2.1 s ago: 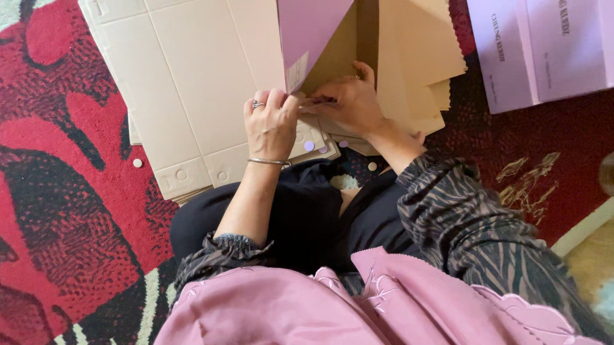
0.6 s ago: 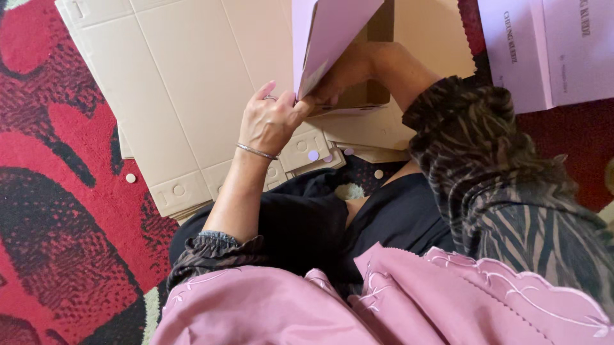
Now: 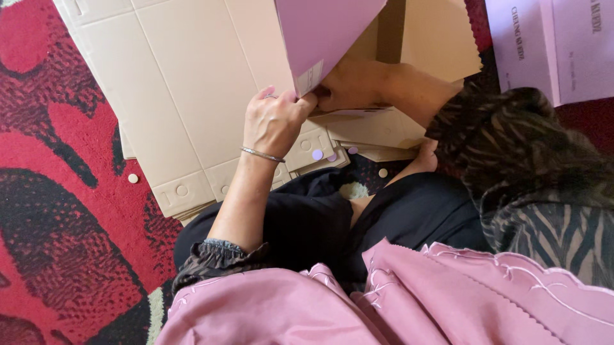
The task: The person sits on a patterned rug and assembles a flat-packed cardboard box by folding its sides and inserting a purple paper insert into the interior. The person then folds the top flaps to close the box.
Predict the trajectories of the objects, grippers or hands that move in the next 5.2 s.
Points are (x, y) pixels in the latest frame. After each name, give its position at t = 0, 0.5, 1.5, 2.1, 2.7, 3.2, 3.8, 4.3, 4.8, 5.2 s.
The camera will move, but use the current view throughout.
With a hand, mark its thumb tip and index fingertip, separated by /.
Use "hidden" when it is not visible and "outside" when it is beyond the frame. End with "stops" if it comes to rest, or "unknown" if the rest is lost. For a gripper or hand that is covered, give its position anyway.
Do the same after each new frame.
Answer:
purple cardboard box with brown interior: (345, 46) (355, 51) (353, 57) (354, 74) (356, 77) (364, 77) stops
left hand: (296, 105)/(303, 104) (300, 110)/(307, 109) (305, 126)/(309, 116) (320, 155)/(324, 146) (327, 164)/(324, 163) (329, 160)/(332, 147) (331, 155)/(335, 142) (322, 152)/(332, 135) (345, 157)/(343, 141) (333, 157)/(339, 145)
right hand: (321, 102)/(320, 92) (320, 107)/(315, 97) (342, 130)/(341, 103) (345, 156)/(345, 146) (342, 165)/(345, 154) (343, 159)/(353, 149) (344, 156)/(354, 144) (356, 150)/(353, 140) (374, 143)/(368, 130) (350, 145)/(336, 138)

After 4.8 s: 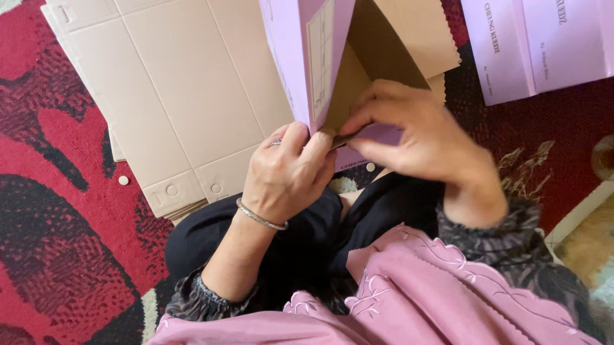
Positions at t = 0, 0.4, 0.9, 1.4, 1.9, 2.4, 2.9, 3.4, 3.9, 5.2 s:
purple cardboard box with brown interior: (345, 69) (349, 72) (351, 66) (314, 55) (360, 79) (350, 80) (330, 67) (324, 59) (314, 53) (281, 46)
left hand: (331, 151)/(328, 135) (320, 153)/(326, 140) (302, 139)/(308, 131) (295, 116)/(295, 111) (287, 123)/(295, 111) (280, 106)/(262, 91) (270, 110)/(268, 81) (275, 110)/(251, 76) (280, 105)/(262, 75) (258, 76)/(247, 70)
right hand: (359, 136)/(352, 124) (337, 140)/(323, 134) (316, 121)/(313, 116) (302, 118)/(309, 115) (294, 118)/(292, 116) (282, 109)/(280, 111) (286, 115)/(282, 104) (284, 125)/(283, 113) (282, 125)/(288, 108) (302, 121)/(298, 86)

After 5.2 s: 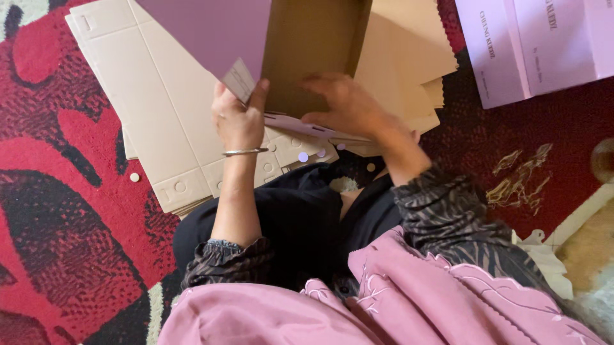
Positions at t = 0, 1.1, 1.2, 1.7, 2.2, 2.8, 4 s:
purple cardboard box with brown interior: (286, 53) (260, 41) (263, 40) (262, 41) (276, 39) (278, 45) (269, 48)
left hand: (263, 81)/(253, 75) (213, 80)/(183, 63) (217, 85)/(187, 63) (211, 88)/(199, 62) (223, 73)/(217, 66) (216, 97)/(210, 58) (218, 83)/(222, 87)
right hand: (305, 124)/(301, 90) (361, 28)/outside (352, 31)/outside (349, 49)/(371, 5) (332, 89)/(329, 37) (319, 110)/(316, 31) unknown

